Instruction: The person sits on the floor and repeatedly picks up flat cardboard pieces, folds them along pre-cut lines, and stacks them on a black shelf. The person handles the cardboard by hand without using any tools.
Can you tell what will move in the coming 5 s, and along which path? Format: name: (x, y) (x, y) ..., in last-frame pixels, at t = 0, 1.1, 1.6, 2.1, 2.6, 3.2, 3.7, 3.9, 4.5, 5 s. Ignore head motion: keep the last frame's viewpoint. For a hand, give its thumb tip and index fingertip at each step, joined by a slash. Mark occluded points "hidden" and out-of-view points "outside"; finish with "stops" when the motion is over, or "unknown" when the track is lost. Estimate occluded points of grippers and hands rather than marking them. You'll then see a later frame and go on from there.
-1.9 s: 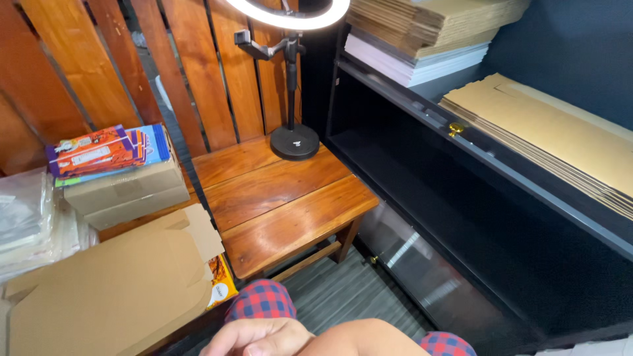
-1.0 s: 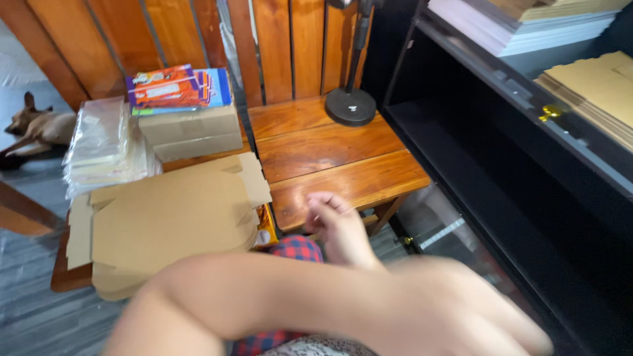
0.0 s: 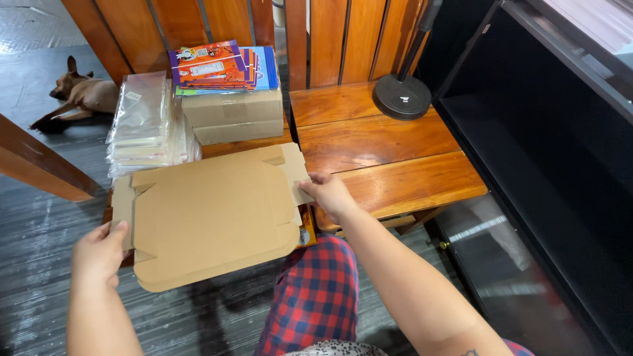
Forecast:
stack of flat cardboard box blanks: (213, 216) (347, 206) (422, 207) (431, 217) (420, 208) (425, 209) (460, 207) (456, 206) (460, 198) (449, 196)
left hand: (124, 224)/(126, 222) (259, 183)/(248, 171) (356, 148)/(352, 140) (375, 180)/(366, 167) (370, 248)/(358, 244) (367, 225)/(351, 214) (486, 245)/(482, 191) (498, 249)/(498, 193) (381, 219)/(366, 197) (362, 219)/(339, 195)
right hand: (301, 183)/(304, 174) (434, 206)/(434, 193) (478, 256)/(486, 246) (450, 274)/(461, 268) (414, 272)/(432, 281) (435, 263)/(462, 243) (458, 239)/(451, 239) (444, 235)/(445, 237) (460, 223)/(457, 234) (440, 218)/(422, 219)

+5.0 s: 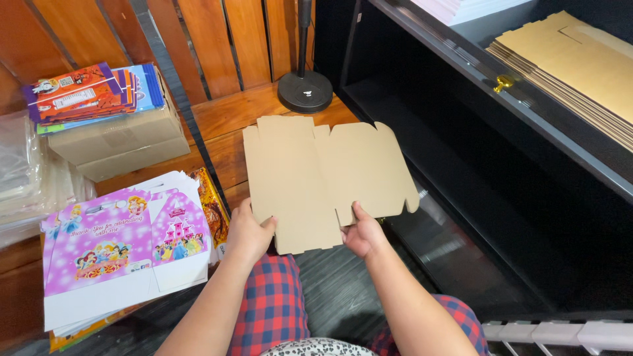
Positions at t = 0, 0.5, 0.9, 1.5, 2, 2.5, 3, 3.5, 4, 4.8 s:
stack of flat cardboard box blanks: (321, 180) (320, 175) (323, 176) (322, 176) (329, 177) (368, 174) stops
brown cardboard box blank: hidden hidden hidden hidden (321, 175) (316, 169) (294, 162) (270, 166) (275, 168) (331, 224)
left hand: (275, 220)/(251, 201) (258, 207)/(238, 192) (257, 203)/(234, 188) (257, 199)/(236, 186) (258, 203)/(239, 186) (275, 191)/(272, 185) (216, 181)/(257, 173) (207, 194)/(229, 182) (249, 192)/(229, 185) (274, 195)/(270, 181)
right hand: (354, 199)/(341, 205) (341, 198)/(327, 212) (380, 204)/(381, 203) (405, 205)/(415, 198) (419, 189)/(421, 187) (398, 163)/(393, 162) (324, 184)/(323, 178) (312, 193)/(315, 198) (317, 192)/(317, 185) (398, 211)/(386, 199)

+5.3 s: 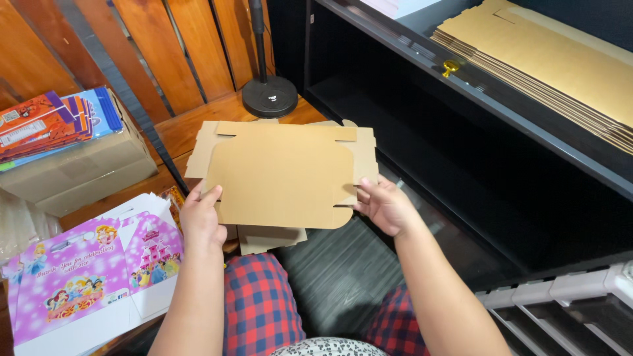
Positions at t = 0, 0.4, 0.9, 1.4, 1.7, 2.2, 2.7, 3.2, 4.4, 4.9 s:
brown cardboard box blank: (282, 178) (291, 163) (447, 90) (609, 42) (615, 29) (597, 49) (585, 60) (580, 63) (576, 62) (574, 60)
left hand: (221, 184)/(208, 178) (213, 190)/(200, 185) (346, 125)/(324, 99) (503, 30)/(509, 13) (518, 12)/outside (511, 17)/(520, 8) (499, 33)/(505, 27) (502, 34)/(500, 30) (499, 59)/(491, 46) (497, 59)/(488, 49)
right hand: (363, 182)/(359, 178) (369, 185)/(375, 170) (565, 157)/(592, 138) outside outside outside outside outside (630, 119)/outside (628, 117)/(618, 105)

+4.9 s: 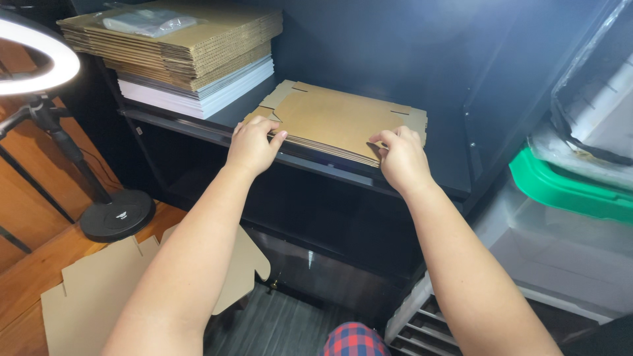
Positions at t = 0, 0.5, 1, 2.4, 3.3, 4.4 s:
brown cardboard box blank: (338, 119) (336, 119) (336, 120) (338, 120) (324, 122) (324, 122)
left hand: (284, 132)/(278, 126) (283, 133)/(277, 127) (284, 134)/(277, 128) (283, 134)/(277, 128) (235, 229)/(221, 213) outside
right hand: (382, 150)/(372, 143) (384, 151)/(372, 145) (384, 151)/(373, 144) (384, 152)/(374, 139) (385, 152)/(377, 136) (267, 269)/(276, 257)

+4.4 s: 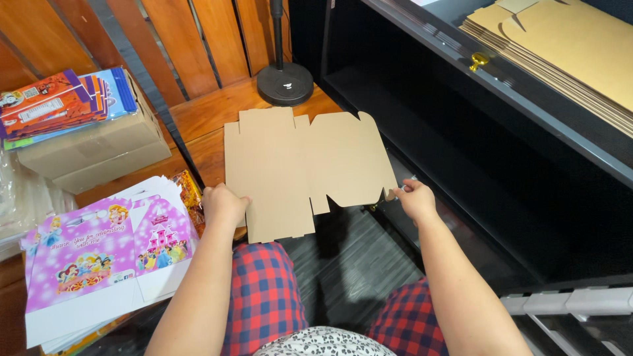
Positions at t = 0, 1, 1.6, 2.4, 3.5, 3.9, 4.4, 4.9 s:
brown cardboard box blank: (302, 170) (302, 168) (308, 162) (260, 166) (321, 155) (304, 156) (301, 156) (356, 79)
left hand: (246, 200)/(222, 188) (238, 186)/(224, 185) (246, 178)/(233, 177) (191, 169)/(212, 174) (280, 179)/(278, 180) (256, 181)/(253, 185) (241, 181)/(232, 178) (246, 139)/(238, 150)
right hand: (394, 190)/(405, 184) (401, 177)/(402, 176) (385, 137)/(383, 140) (308, 182)/(316, 176) (300, 178)/(306, 176) (358, 168)/(363, 174) (362, 179)/(367, 179) (465, 159)/(473, 135)

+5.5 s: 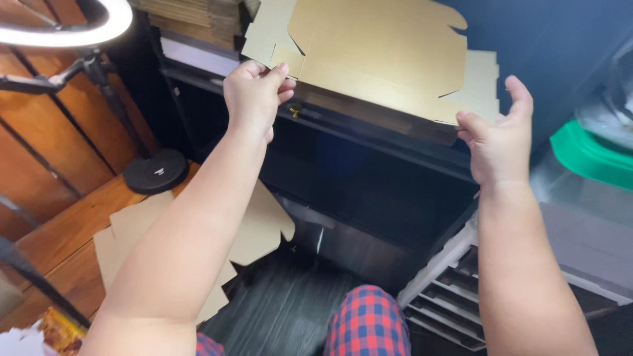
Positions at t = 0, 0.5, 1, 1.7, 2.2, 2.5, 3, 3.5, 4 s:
brown cardboard box blank: (374, 54) (377, 75) (375, 83) (375, 83) (372, 89) stops
left hand: (284, 64)/(282, 77) (302, 66)/(292, 70) (302, 75)/(299, 78) (303, 83)/(296, 89) (280, 85)/(275, 91) (226, 164)/(223, 170) (138, 286)/(116, 288) (141, 298)/(99, 295) (138, 292)/(100, 295)
right hand: (463, 112)/(508, 78) (449, 109)/(453, 102) (444, 116)/(447, 111) (441, 119)/(449, 112) (458, 100)/(475, 89) (392, 139)/(392, 140) (303, 220)/(303, 216) (283, 233)/(295, 223) (285, 220)/(290, 216)

